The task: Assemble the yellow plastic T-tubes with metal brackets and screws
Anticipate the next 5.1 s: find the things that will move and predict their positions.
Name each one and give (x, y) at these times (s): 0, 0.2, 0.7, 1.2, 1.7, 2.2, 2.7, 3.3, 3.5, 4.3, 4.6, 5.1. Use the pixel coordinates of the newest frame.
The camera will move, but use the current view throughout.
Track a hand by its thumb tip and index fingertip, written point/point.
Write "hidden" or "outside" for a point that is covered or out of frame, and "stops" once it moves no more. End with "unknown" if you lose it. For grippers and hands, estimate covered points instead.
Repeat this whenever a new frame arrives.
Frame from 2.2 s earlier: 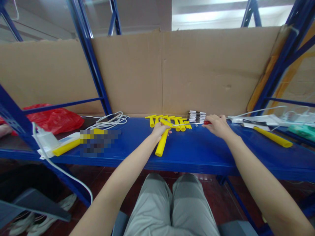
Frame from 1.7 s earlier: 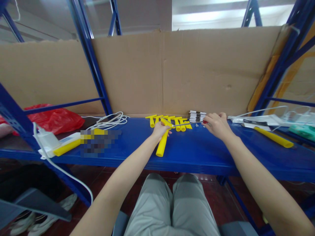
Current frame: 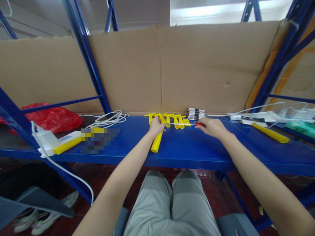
left hand: (167, 124)/(164, 122) (167, 125)/(165, 122) (164, 125)/(163, 122) (163, 125)/(161, 121) (162, 126)/(161, 123) stops
right hand: (196, 125)/(198, 124) (198, 126)/(198, 124) (198, 126)/(197, 125) (195, 127)/(196, 126) (194, 129)/(195, 129) stops

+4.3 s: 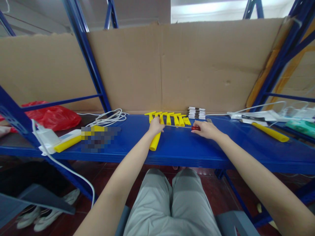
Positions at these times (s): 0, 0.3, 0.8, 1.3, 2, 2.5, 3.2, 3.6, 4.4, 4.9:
left hand: (162, 127)/(162, 123) (162, 126)/(162, 123) (162, 127)/(162, 123) (162, 126)/(162, 123) (162, 127)/(162, 123) (163, 126)/(162, 123) (163, 126)/(162, 123) (163, 127)/(162, 123) (164, 126)/(163, 120) (169, 125)/(170, 117)
right hand: (193, 129)/(194, 128) (193, 129)/(195, 129) (194, 130)/(194, 128) (193, 130)/(193, 128) (193, 130)/(194, 129) (194, 130)/(195, 130) (196, 130)/(196, 131) (196, 130)/(196, 128) (197, 127)/(197, 126) (203, 122)/(200, 123)

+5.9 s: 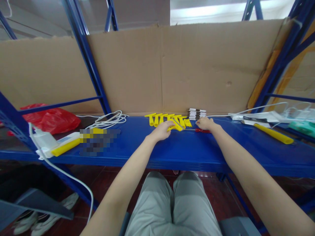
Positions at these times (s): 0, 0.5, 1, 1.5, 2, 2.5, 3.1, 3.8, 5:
left hand: (170, 130)/(176, 126) (171, 133)/(179, 131) stops
right hand: (197, 123)/(197, 124) (198, 126)/(197, 127) (197, 127)/(198, 128) (189, 121)/(187, 123) (181, 127)/(181, 129) (185, 127)/(179, 130) (185, 127)/(178, 131) (195, 119)/(188, 120) (209, 125)/(203, 126)

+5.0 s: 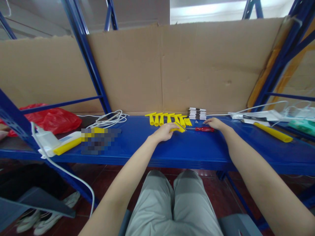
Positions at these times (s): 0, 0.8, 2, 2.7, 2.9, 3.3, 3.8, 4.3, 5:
yellow plastic T-tube: (169, 131) (169, 132) (169, 130) (167, 123) (166, 121) (167, 133) (169, 134) (171, 138) (171, 138)
left hand: (172, 130)/(180, 129) (172, 131)/(180, 129) (171, 128)/(179, 127) (170, 124)/(177, 120) (169, 118)/(173, 111) (172, 124)/(170, 115) (175, 126)/(174, 118) (178, 131)/(179, 124) (179, 131)/(179, 125)
right hand: (209, 124)/(203, 125) (208, 127)/(207, 128) (201, 119)/(200, 119) (192, 119)/(194, 118) (191, 119)/(194, 119) (188, 119)/(191, 119) (183, 122)/(185, 120) (181, 124)/(182, 124) (180, 123)/(182, 124)

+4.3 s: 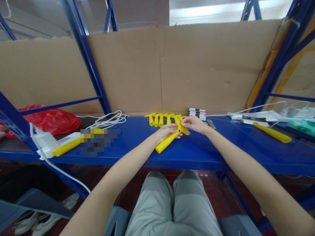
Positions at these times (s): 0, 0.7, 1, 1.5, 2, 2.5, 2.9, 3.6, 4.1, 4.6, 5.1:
yellow plastic T-tube: (170, 138) (170, 139) (171, 139) (171, 139) (169, 140) (165, 137) (164, 135) (164, 134) (165, 136) stops
red-handled screwdriver: (194, 130) (194, 130) (194, 130) (194, 130) (194, 130) (194, 130) (195, 130) (198, 125) (201, 116) (197, 120) (197, 120)
left hand: (178, 131)/(179, 125) (178, 131)/(179, 126) (179, 132)/(179, 126) (180, 132)/(179, 127) (180, 134)/(178, 128) (174, 126)/(171, 121) (171, 124)/(167, 120) (168, 122)/(162, 118) (172, 125)/(166, 120) (175, 127)/(168, 122) (174, 127)/(169, 121)
right hand: (180, 125)/(182, 125) (180, 124)/(182, 124) (180, 124)/(182, 125) (178, 125)/(181, 122) (178, 126)/(178, 125) (196, 129)/(198, 128) (194, 131)/(197, 132) (201, 125)/(202, 125) (201, 118)/(202, 117) (199, 120)/(199, 119) (199, 120)/(200, 119)

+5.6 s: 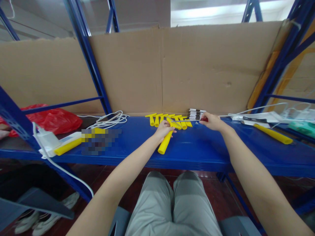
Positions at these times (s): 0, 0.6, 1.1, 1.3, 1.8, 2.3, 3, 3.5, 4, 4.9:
yellow plastic T-tube: (167, 138) (166, 138) (162, 137) (161, 137) (160, 138) stops
red-handled screwdriver: (198, 120) (199, 119) (197, 121) (197, 121) (196, 123) (194, 124) stops
left hand: (175, 128)/(169, 122) (174, 127)/(170, 122) (171, 123)/(166, 119) (170, 124)/(166, 119) (168, 124)/(165, 120) (165, 126)/(164, 121) stops
right hand: (200, 121)/(201, 120) (200, 120)/(202, 119) (196, 123)/(200, 123) (196, 123)/(200, 123) (194, 127)/(199, 124) (194, 125)/(198, 127) (194, 128)/(196, 127) stops

